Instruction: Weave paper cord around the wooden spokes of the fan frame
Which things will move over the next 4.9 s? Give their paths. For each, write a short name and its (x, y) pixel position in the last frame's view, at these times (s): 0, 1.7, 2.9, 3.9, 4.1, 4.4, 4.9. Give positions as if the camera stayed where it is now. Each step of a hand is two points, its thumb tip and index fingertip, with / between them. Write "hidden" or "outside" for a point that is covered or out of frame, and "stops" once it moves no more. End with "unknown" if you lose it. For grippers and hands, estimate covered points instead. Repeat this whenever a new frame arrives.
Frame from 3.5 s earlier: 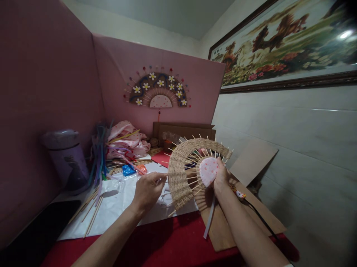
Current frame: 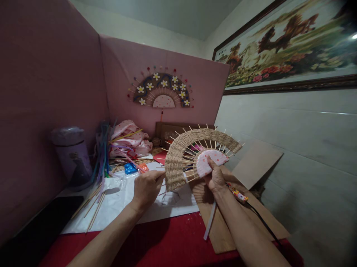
brown paper cord bundle: (161, 193) hidden (152, 198) (156, 198) (156, 198) (155, 199) (155, 201)
left hand: (163, 174)/(166, 178) (168, 175)/(169, 179) (172, 180)/(158, 188) (174, 183)/(163, 188) (175, 184)/(167, 189) (176, 185)/(170, 186) (176, 189)/(177, 187)

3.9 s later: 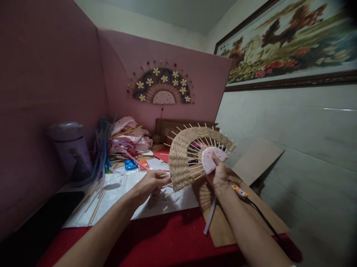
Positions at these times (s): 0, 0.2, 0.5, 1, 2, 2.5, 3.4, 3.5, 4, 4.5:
left hand: (174, 179)/(163, 184) (175, 180)/(167, 184) (176, 180)/(171, 182) (176, 185)/(177, 183) (177, 183)/(179, 180) (175, 184)/(179, 179) (177, 179)/(178, 181) (175, 175)/(177, 180) (176, 176)/(176, 179) (170, 177)/(176, 172)

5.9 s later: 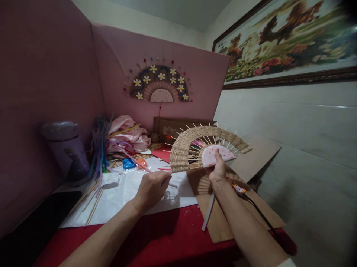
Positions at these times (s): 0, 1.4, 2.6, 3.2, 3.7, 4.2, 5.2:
woven fan frame with wooden spokes: (205, 147) (200, 150) (197, 153) (195, 153) (197, 151) (198, 151) (196, 153)
brown paper cord bundle: (165, 190) (162, 185) (158, 186) (159, 183) stops
left hand: (169, 177)/(171, 178) (166, 169)/(165, 175) (161, 169)/(159, 171) (168, 170)/(163, 175) (169, 171)/(168, 170) (170, 172)/(171, 171) (167, 170)/(167, 170)
right hand: (216, 150)/(214, 149) (211, 151)/(210, 150) (206, 152)/(207, 151) stops

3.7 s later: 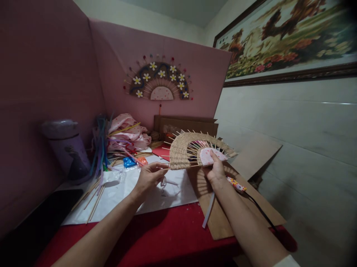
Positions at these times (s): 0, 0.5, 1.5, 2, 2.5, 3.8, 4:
woven fan frame with wooden spokes: (198, 149) (199, 149) (196, 151) (195, 153) (193, 156) stops
brown paper cord bundle: (163, 180) (163, 182) (161, 180) (156, 181) stops
left hand: (170, 169)/(168, 168) (171, 170)/(171, 170) (168, 168)/(168, 168) (164, 166)/(163, 167) (161, 166)/(161, 166) (158, 164)/(158, 165) (160, 165)/(159, 168)
right hand: (209, 151)/(209, 150) (210, 151)/(210, 150) (208, 151)/(208, 149) (205, 151)/(206, 150) stops

